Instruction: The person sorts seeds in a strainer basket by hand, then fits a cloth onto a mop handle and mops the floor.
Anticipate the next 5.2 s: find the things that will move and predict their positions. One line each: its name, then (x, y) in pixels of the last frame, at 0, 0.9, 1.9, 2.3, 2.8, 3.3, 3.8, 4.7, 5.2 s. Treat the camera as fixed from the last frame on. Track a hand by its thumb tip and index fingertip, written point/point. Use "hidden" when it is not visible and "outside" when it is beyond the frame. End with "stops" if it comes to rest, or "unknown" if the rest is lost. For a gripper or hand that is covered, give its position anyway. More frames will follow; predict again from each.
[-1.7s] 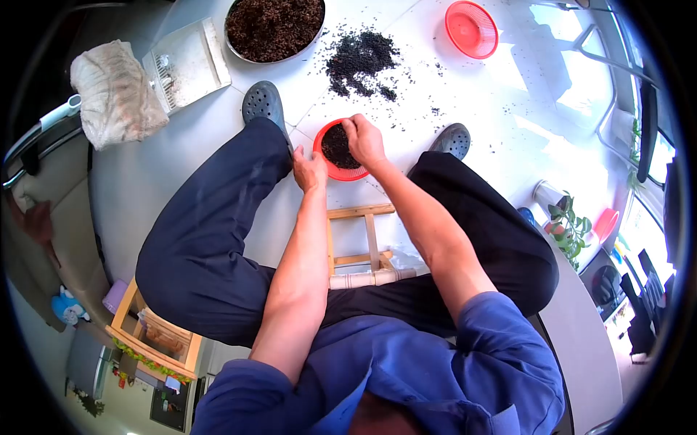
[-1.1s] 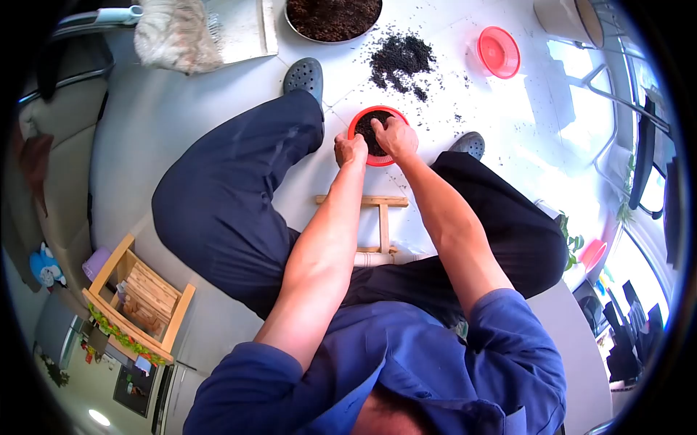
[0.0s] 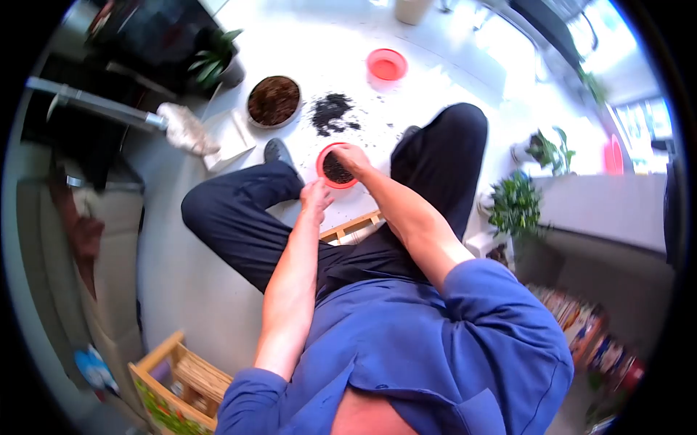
red strainer basket with seeds: (339, 166) (339, 166) (339, 166) (339, 166) (339, 166) (339, 166) (339, 166) (334, 164) (333, 111)
left hand: (316, 181)/(315, 181) (308, 182)/(314, 182) (320, 120)/(321, 124) (345, 111)/(348, 116) (339, 113)/(344, 114) (283, 114)/(291, 112) (272, 119)/(279, 115) (278, 112)/(286, 109) (296, 110)/(292, 114)
right hand: (324, 148)/(324, 156) (292, 163)/(288, 159) (445, 118)/(448, 121) (445, 129)/(450, 129) (398, 132)/(398, 134) (275, 107)/(276, 102) (356, 140)/(359, 144) (348, 172)/(349, 177) (360, 107)/(361, 114)

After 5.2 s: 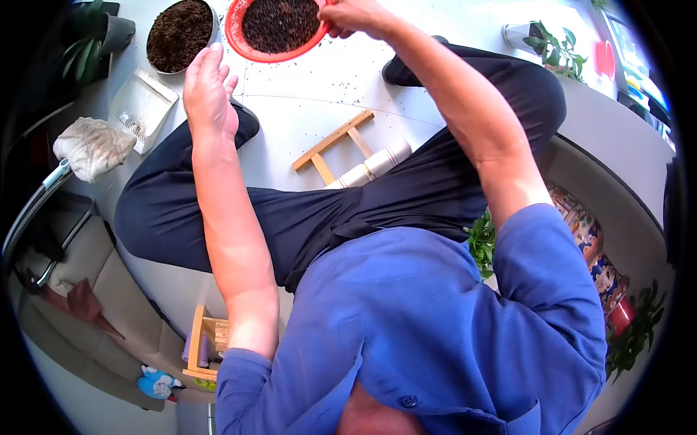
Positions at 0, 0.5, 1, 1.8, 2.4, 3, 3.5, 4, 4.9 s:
red strainer basket with seeds: (279, 22) (234, 33) (222, 30) (209, 45) (211, 46) (207, 30) (173, 40) (183, 37) (201, 24)
left hand: (216, 43)/(214, 47) (207, 59)/(207, 49) (197, 53)/(202, 44) (188, 65)/(189, 56) (188, 63)/(191, 55) (189, 53)/(194, 43) (167, 58)/(172, 45) (164, 63)/(169, 49) (181, 62)/(188, 51)
right hand: (323, 6)/(325, 16) (342, 30)/(337, 37) (348, 98)/(341, 101) (308, 71)/(307, 74) (331, 96)/(327, 101) (335, 64)/(333, 65) outside (453, 19)/(436, 2) (609, 157)/(600, 127)

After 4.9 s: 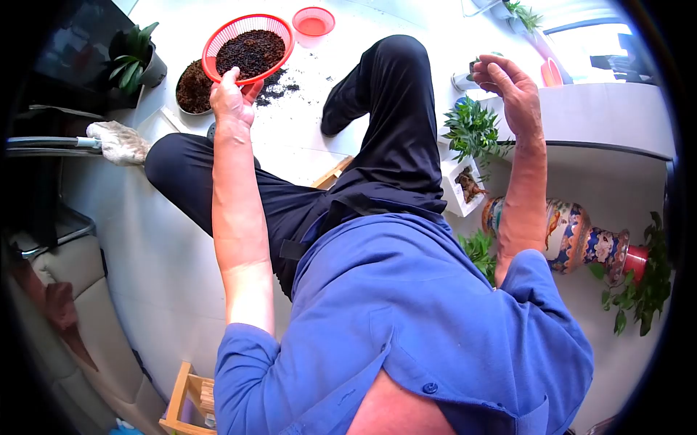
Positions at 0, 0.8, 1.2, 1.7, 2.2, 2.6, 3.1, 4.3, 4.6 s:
red strainer basket with seeds: (249, 50) (250, 54) (234, 70) (220, 76) (226, 67) (219, 79) (222, 73) (230, 23) (209, 34)
left hand: (234, 69)/(235, 67) (236, 66)/(237, 68) (222, 86)/(223, 86) (210, 92)/(211, 91) (214, 85)/(214, 85) (207, 95)/(207, 93) (210, 92)/(209, 90) (204, 44)/(210, 36) (183, 56)/(189, 51)
right hand: (494, 66)/(483, 58) (520, 98)/(509, 89) (504, 77)/(494, 70) (502, 63)/(492, 56) (510, 73)/(499, 65) (493, 68)/(483, 61) (493, 77)/(483, 72) (493, 97)/(485, 91) (491, 87)/(483, 81)

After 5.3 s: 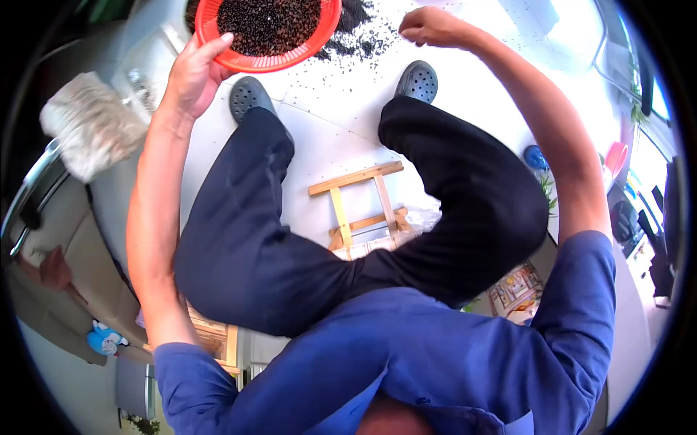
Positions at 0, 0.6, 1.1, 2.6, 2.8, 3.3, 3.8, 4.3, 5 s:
red strainer basket with seeds: (268, 22) (262, 61) (288, 66) (269, 68) (267, 73) (270, 68) (282, 60) (274, 66) (255, 73)
left hand: (225, 34)/(234, 19) (245, 89)/(245, 73) (270, 86)/(269, 69) (251, 88)/(247, 75) (249, 94)/(247, 80) (254, 87)/(248, 73) (263, 78)/(258, 66) (254, 86)/(249, 71) (237, 93)/(236, 80)
right hand: (402, 34)/(403, 31) (369, 98)/(367, 98) (352, 46)/(347, 49) (343, 23)/outside (316, 32)/(312, 5) (305, 34)/(308, 30) (271, 55)/(278, 48) (329, 9)/(338, 17) (334, 6)/(329, 4)

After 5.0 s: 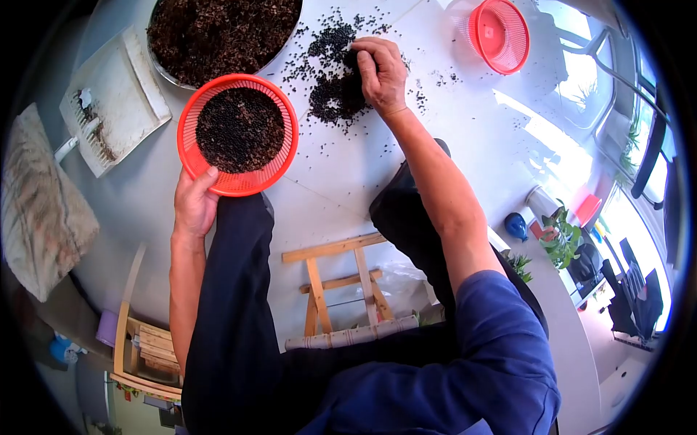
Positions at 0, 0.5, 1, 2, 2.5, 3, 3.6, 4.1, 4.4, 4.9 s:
red strainer basket with seeds: (237, 135) (208, 145) (201, 146) (200, 146) (209, 139) (256, 132) (262, 133) (259, 133) (243, 136) (237, 138)
left hand: (211, 167)/(211, 140) (188, 180)/(187, 153) (183, 183)/(182, 156) (183, 182)/(181, 155) (189, 175)/(190, 147) (226, 161)/(221, 129) (236, 162)/(236, 132) (230, 161)/(229, 132) (217, 167)/(214, 138) (212, 168)/(211, 140)
right hand: (363, 54)/(357, 48) (343, 41)/(342, 19) (304, 63)/(310, 47) (313, 94)/(328, 52) (299, 83)/(316, 81) (325, 62)/(341, 82) (243, 166)/(259, 153) (296, 153)/(283, 141) (354, 63)/(373, 44) (352, 58)/(361, 61)

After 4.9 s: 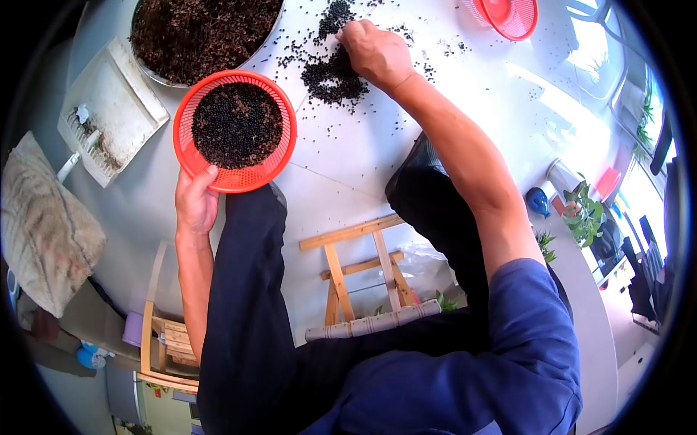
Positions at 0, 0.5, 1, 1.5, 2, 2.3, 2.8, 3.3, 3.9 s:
red strainer basket with seeds: (235, 130) (246, 122) (261, 121) (285, 115) (279, 130) (289, 132) (295, 131) (279, 129) (244, 137)
left hand: (212, 164)/(209, 136) (224, 154)/(219, 124) (232, 154)/(228, 124) (251, 151)/(246, 116) (254, 163)/(249, 127) (261, 160)/(256, 126) (268, 156)/(263, 123) (253, 160)/(248, 128) (225, 170)/(221, 142)
right hand: (348, 34)/(359, 36) (246, 122)/(252, 114) (243, 147)/(252, 137) (396, 125)/(391, 114) (465, 49)/(469, 45) (460, 51)/(460, 50) (348, 153)/(341, 145) (436, 58)/(442, 55) (373, 72)/(374, 53)

